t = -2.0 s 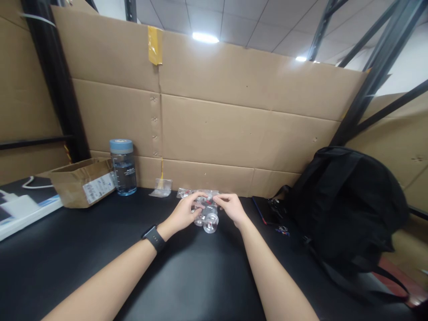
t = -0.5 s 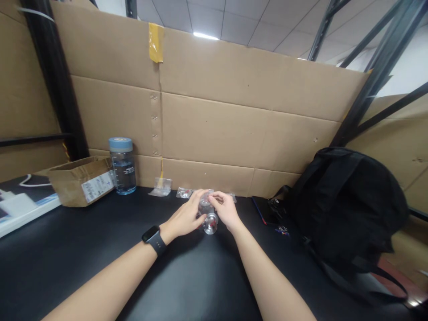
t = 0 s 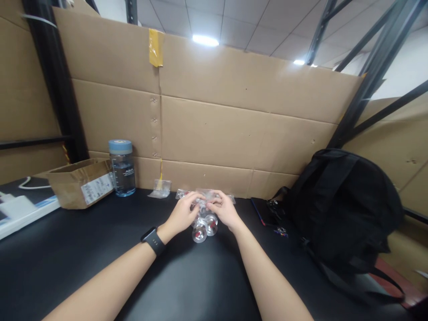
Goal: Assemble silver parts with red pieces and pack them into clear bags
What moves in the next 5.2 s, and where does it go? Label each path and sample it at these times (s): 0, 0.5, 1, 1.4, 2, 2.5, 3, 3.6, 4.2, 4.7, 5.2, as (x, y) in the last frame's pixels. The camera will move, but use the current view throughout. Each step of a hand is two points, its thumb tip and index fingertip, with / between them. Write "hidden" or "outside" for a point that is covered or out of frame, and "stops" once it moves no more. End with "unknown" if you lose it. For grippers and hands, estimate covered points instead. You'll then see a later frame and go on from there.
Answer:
clear plastic bag: (203, 205) (205, 201) (189, 183) (163, 189) stops
clear plastic bag: hidden hidden (203, 200) (203, 200) (205, 204) (212, 208) (201, 205) (204, 197) stops
silver disc with red piece: hidden hidden (203, 200) (203, 200) (205, 204) (212, 208) (199, 206) (184, 230) stops
left hand: (199, 204)/(206, 201) (198, 205)/(201, 189) (183, 193)/(186, 193) (151, 202)/(160, 193) (166, 195)/(166, 195) (182, 203)/(185, 201) (203, 212)/(203, 198) (200, 200)/(199, 210) (199, 200)/(198, 197) (196, 197)/(199, 191) (198, 206)/(206, 207)
right hand: (207, 206)/(209, 194) (212, 205)/(208, 192) (212, 200)/(217, 185) (214, 204)/(214, 192) (207, 208)/(205, 207) (216, 215)/(212, 205) (211, 197)/(207, 201) (211, 198)/(214, 189) (212, 197)/(214, 188) (207, 206)/(209, 190) (209, 200)/(209, 187)

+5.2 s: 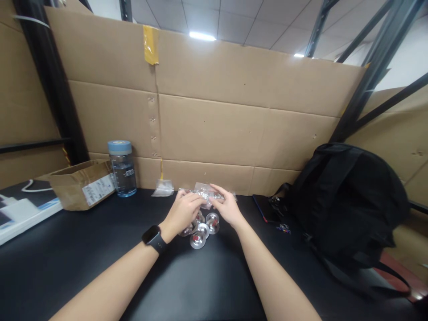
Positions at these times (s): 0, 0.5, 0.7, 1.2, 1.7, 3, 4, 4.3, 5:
clear plastic bag: (204, 193) (166, 186) (165, 187) (166, 187) (166, 186) (162, 187) stops
clear plastic bag: hidden (224, 200) (224, 199) (224, 202) (225, 200) (206, 206) (205, 196) stops
silver disc with red piece: hidden hidden (225, 199) (224, 202) (226, 202) (210, 227) (212, 242) stops
left hand: (200, 204)/(207, 205) (163, 195)/(169, 192) (168, 196)/(171, 193) (170, 197)/(170, 193) (169, 199)/(169, 197) (205, 213)/(208, 207) (201, 201)/(200, 191) (201, 202)/(201, 193) (201, 199)/(198, 187)
right hand: (210, 199)/(210, 185) (217, 206)/(214, 198) (224, 206)/(221, 196) (227, 209)/(223, 200) (226, 202)/(225, 201) (210, 195)/(207, 202) (213, 198)/(218, 191) (213, 196)/(218, 193) (211, 202)/(215, 201)

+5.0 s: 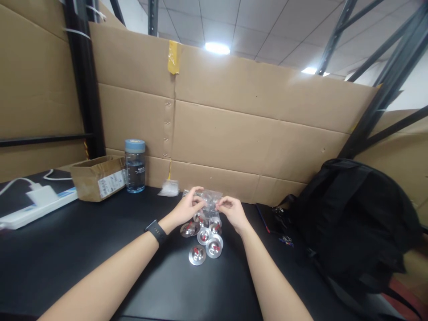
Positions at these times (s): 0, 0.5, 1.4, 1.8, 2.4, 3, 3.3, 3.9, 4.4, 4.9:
clear plastic bag: (211, 202) (208, 203) (213, 199) (189, 186) (172, 187) stops
clear plastic bag: (217, 199) (217, 199) (217, 199) (217, 199) (217, 199) (218, 203) (217, 203) (218, 207) stops
left hand: (206, 202)/(204, 190) (206, 207)/(209, 208) (212, 219)/(216, 208) (187, 194)/(190, 195) (169, 198)/(174, 194) (169, 199)/(171, 195) (170, 199)/(173, 190) (171, 195)/(173, 184) (168, 194)/(173, 185) (173, 193)/(176, 190)
right hand: (216, 206)/(219, 206) (214, 211)/(210, 205) (215, 204)/(216, 195) (220, 198)/(220, 194) (221, 212)/(219, 208) (223, 211)/(221, 208) (221, 212)/(217, 202) (221, 206)/(218, 204) (224, 207)/(220, 204) (221, 198)/(218, 200)

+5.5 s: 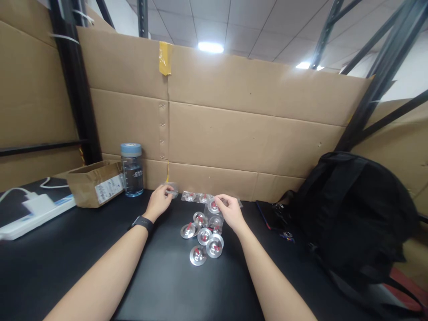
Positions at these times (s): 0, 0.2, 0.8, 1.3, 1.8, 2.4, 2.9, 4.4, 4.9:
clear plastic bag: (214, 211) (214, 212) (213, 206) (212, 206) (210, 199) (207, 197) (210, 199) (208, 200) (207, 197)
silver disc with red piece: (213, 205) (213, 207) (208, 234) stops
left hand: (169, 195)/(173, 192) (169, 195)/(173, 192) (191, 192)/(191, 195) (210, 211)/(205, 201) (205, 201)/(195, 196) (203, 198)/(193, 196) (205, 201)/(198, 202) (201, 201)/(205, 188) (204, 209)/(212, 208)
right hand: (215, 199)/(213, 203) (216, 199)/(213, 202) (218, 195)/(215, 198) (220, 195)/(220, 194) (217, 199)/(227, 195) (217, 197)/(221, 198) (220, 198)/(218, 199) (214, 208)/(217, 189) (212, 208)/(215, 191)

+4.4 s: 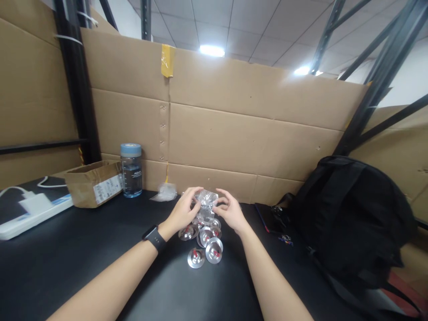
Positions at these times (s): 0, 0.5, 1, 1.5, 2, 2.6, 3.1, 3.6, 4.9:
clear plastic bag: (207, 202) (206, 199) (169, 187) (168, 191) stops
clear plastic bag: hidden hidden hidden (233, 204) (233, 204) (231, 205) (226, 208) (220, 201) (214, 206)
silver disc with red piece: hidden hidden hidden hidden hidden (230, 204) (227, 208) (221, 201) (209, 222)
left hand: (200, 203)/(204, 190) (203, 211)/(211, 210) (169, 190)/(172, 190) (164, 203)/(174, 196) (171, 202)/(175, 193) (170, 202)/(176, 187) (173, 204)/(180, 191) (178, 204)/(183, 198) (212, 209)/(212, 207)
right hand: (213, 210)/(217, 191) (211, 210)/(214, 192) (214, 208)/(215, 195) (214, 209)/(216, 195) (223, 210)/(222, 202) (228, 213)/(230, 200) (229, 215)/(224, 207) (222, 200)/(220, 196) (226, 195)/(227, 182)

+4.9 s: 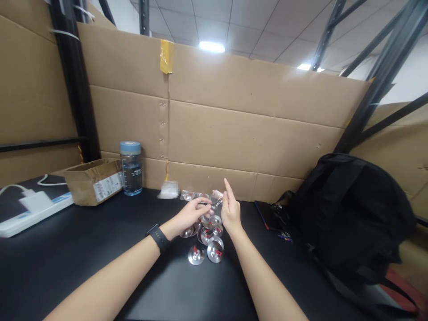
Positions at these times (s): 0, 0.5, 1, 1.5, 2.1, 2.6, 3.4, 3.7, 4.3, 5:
clear plastic bag: (214, 203) (209, 197) (206, 198) (207, 200) (183, 184) (170, 190) stops
left hand: (212, 206)/(212, 205) (205, 200)/(201, 196) (199, 201)/(202, 202) (199, 199)/(203, 189) (184, 192)/(187, 193) (167, 201)/(173, 193) (168, 202)/(172, 199) (168, 201)/(172, 194) (180, 200)/(184, 198) (191, 212)/(199, 207)
right hand: (226, 193)/(227, 180) (213, 201)/(220, 186) (211, 202)/(211, 202) (211, 206)/(212, 193) (211, 205)/(211, 195) (211, 207)/(210, 202) (207, 207)/(206, 203) stops

